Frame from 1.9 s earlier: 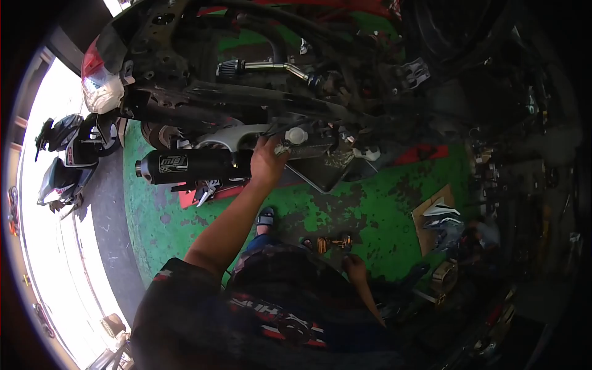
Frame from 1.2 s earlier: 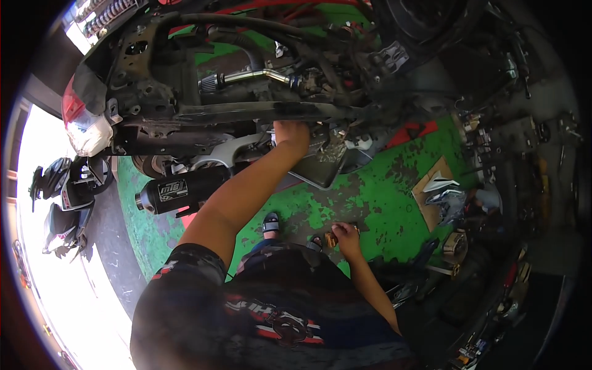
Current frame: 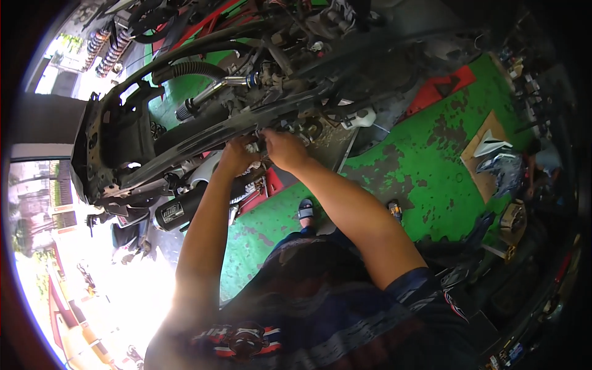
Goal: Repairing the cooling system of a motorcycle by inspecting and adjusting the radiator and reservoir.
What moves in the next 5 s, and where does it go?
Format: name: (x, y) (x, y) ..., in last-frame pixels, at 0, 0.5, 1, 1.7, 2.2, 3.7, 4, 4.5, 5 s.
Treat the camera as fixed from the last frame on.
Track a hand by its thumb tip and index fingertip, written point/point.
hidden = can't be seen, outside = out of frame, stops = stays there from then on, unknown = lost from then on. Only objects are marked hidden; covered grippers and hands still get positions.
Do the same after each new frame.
small white rag: hidden (249, 149) (250, 151) (249, 151) (249, 150) (224, 152) (236, 152) (235, 152) (230, 150)
left hand: (259, 157)/(256, 138) (262, 156)/(256, 140) (255, 156)/(250, 139) (258, 156)/(252, 139) (255, 158)/(250, 141) (237, 135)/(237, 130) (250, 137)/(252, 125) (248, 136)/(250, 134) (242, 140)/(245, 131)
right hand: (268, 143)/(266, 136) (264, 145)/(266, 146) (259, 139)/(259, 141) (259, 135)/(260, 141) (260, 135)/(260, 140) (273, 163)/(271, 153) (254, 157)/(248, 144) (251, 158)/(249, 141) (248, 156)/(249, 138)

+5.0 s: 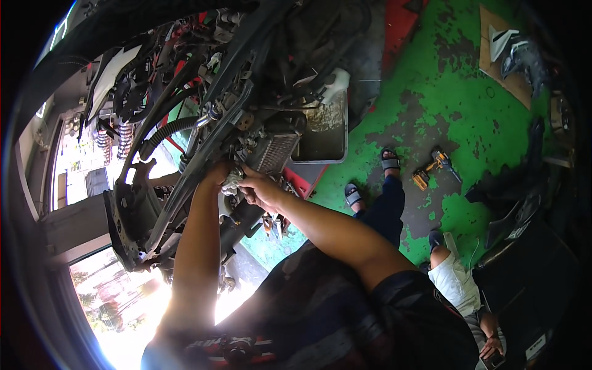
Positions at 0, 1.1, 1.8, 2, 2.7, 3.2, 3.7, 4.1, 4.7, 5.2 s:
small white rag: (232, 180) (253, 165) (336, 191) (424, 149) (505, 95) (454, 13) outside outside outside hidden
left hand: (237, 167)/(239, 157) (244, 143)/(240, 137) (331, 180)/(334, 166) (433, 164)/(437, 114) (507, 76)/(499, 78) (460, 7)/(464, 9) outside outside unknown
right hand: (239, 183)/(238, 164) (438, 229)/(436, 225) (403, 198)/(397, 189) (411, 156)/(406, 141) (517, 103)/(514, 109) (494, 164)/(493, 168) (528, 107)/(526, 110) unknown

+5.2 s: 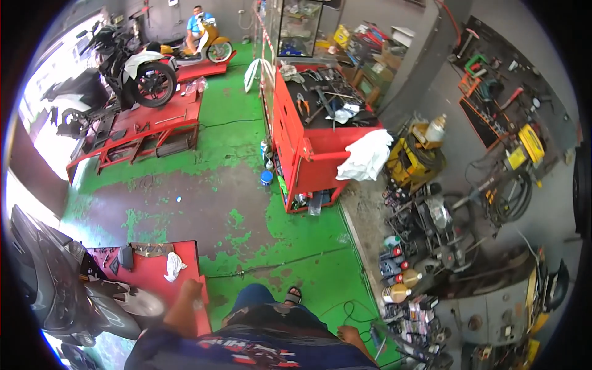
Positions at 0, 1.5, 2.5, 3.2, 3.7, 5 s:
orange-handled pliers: (302, 104) (302, 104) (288, 79) hidden hidden (257, 196)
small white rag: hidden hidden (181, 113) (169, 127) hidden hidden
left hand: (202, 285)/(198, 286) (142, 176)/(143, 173) (193, 105)/(190, 109) (186, 120)/(184, 124) (181, 111)/(182, 110) (237, 199)/(239, 202)
right hand: (337, 327)/(337, 329) (250, 103)/(251, 107) (284, 84)/(293, 87) (253, 114)/(255, 117) (245, 155)/(248, 163) (178, 253)/(179, 253)

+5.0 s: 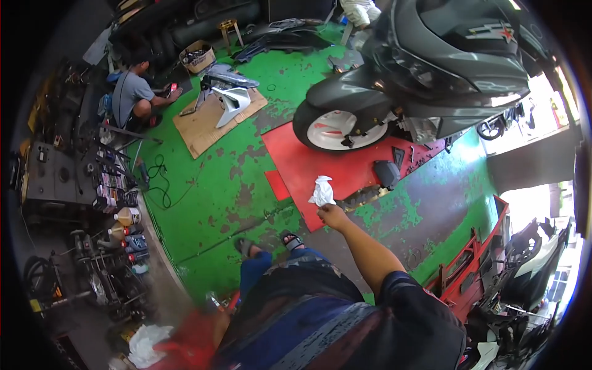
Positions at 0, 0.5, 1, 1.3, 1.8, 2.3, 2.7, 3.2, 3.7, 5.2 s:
orange-handled pliers: (220, 305) (173, 258) (154, 178) (159, 141) (209, 60) (261, 37) (282, 30) (362, 16) (422, 37) (417, 77)
small white rag: hidden hidden hidden hidden hidden hidden hidden (345, 14) (412, 32) hidden
left hand: (245, 298)/(246, 296) (178, 261)/(179, 264) (157, 185)/(155, 189) (162, 147)/(159, 150) (208, 66)/(206, 66) (258, 41)/(256, 41) (280, 33)/(277, 34) (360, 17)/(358, 19) (424, 34)/(419, 36) (448, 65)/(458, 74)
right hand: (317, 213)/(319, 212) (297, 220)/(300, 224) (272, 181)/(275, 188) (270, 134)/(271, 139) (268, 130)/(264, 136) (309, 104)/(306, 109) (332, 89)/(328, 92) (377, 43)/(377, 47) (410, 32)/(417, 39) (418, 71)/(415, 76)

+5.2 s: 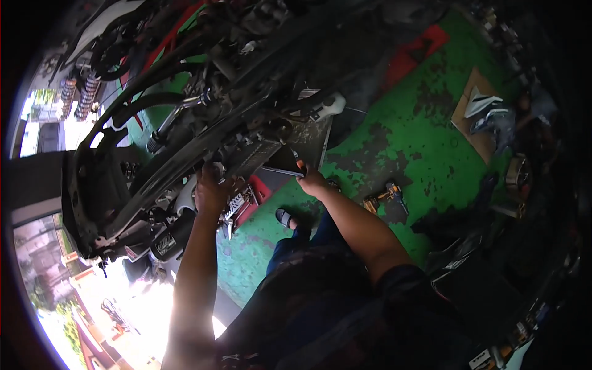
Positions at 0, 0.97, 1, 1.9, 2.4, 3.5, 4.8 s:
orange-handled pliers: (299, 161) (283, 155) (283, 155) (285, 158) (283, 154) (288, 159) (283, 150)
left hand: (233, 179)/(210, 158) (224, 178)/(201, 160) (224, 178)/(201, 160) (224, 178)/(201, 160) (224, 179)/(200, 161) (224, 177)/(202, 163) (225, 180)/(207, 171)
right hand: (297, 174)/(302, 164) (290, 179)/(292, 163) (289, 179)/(292, 163) (290, 177)/(286, 162) (293, 169)/(288, 161) (292, 178)/(294, 169) (291, 164)/(290, 165)

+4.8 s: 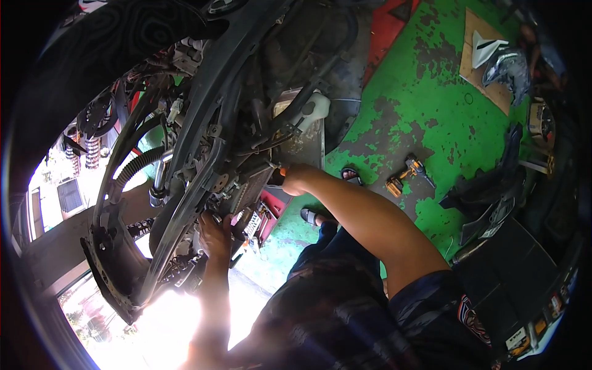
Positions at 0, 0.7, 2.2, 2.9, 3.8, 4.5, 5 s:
orange-handled pliers: (280, 169) (294, 176) (298, 170) (298, 167) (300, 174) (250, 193) (246, 190)
right hand: (291, 183)/(292, 181) (309, 191)/(308, 182) (314, 186)/(311, 177) (314, 184)/(314, 170) (313, 194)/(312, 175) (261, 219)/(265, 186) (251, 215)/(264, 185)

